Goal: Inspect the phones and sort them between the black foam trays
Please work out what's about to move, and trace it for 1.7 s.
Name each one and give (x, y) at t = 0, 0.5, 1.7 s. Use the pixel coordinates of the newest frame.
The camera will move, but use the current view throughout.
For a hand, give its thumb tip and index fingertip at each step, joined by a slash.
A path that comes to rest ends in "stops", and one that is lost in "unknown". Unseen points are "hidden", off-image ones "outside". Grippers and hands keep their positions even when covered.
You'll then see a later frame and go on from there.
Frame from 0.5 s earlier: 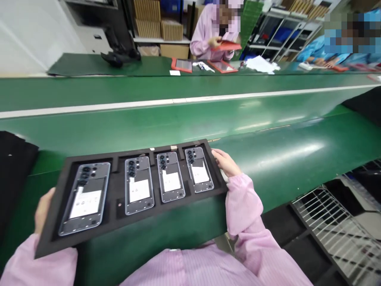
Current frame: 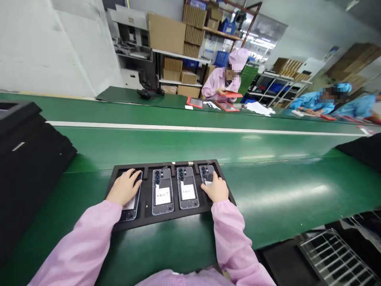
blue phone with white label: (131, 195) (132, 196) (122, 193)
blue phone with white label: (188, 188) (186, 188) (164, 186)
blue phone with white label: (209, 182) (188, 185) (166, 184)
left hand: (138, 179)/(139, 172) (142, 174)/(140, 173) (115, 160)/(130, 154)
right hand: (205, 185)/(215, 172) (179, 189)/(190, 173) (152, 187)/(169, 165)

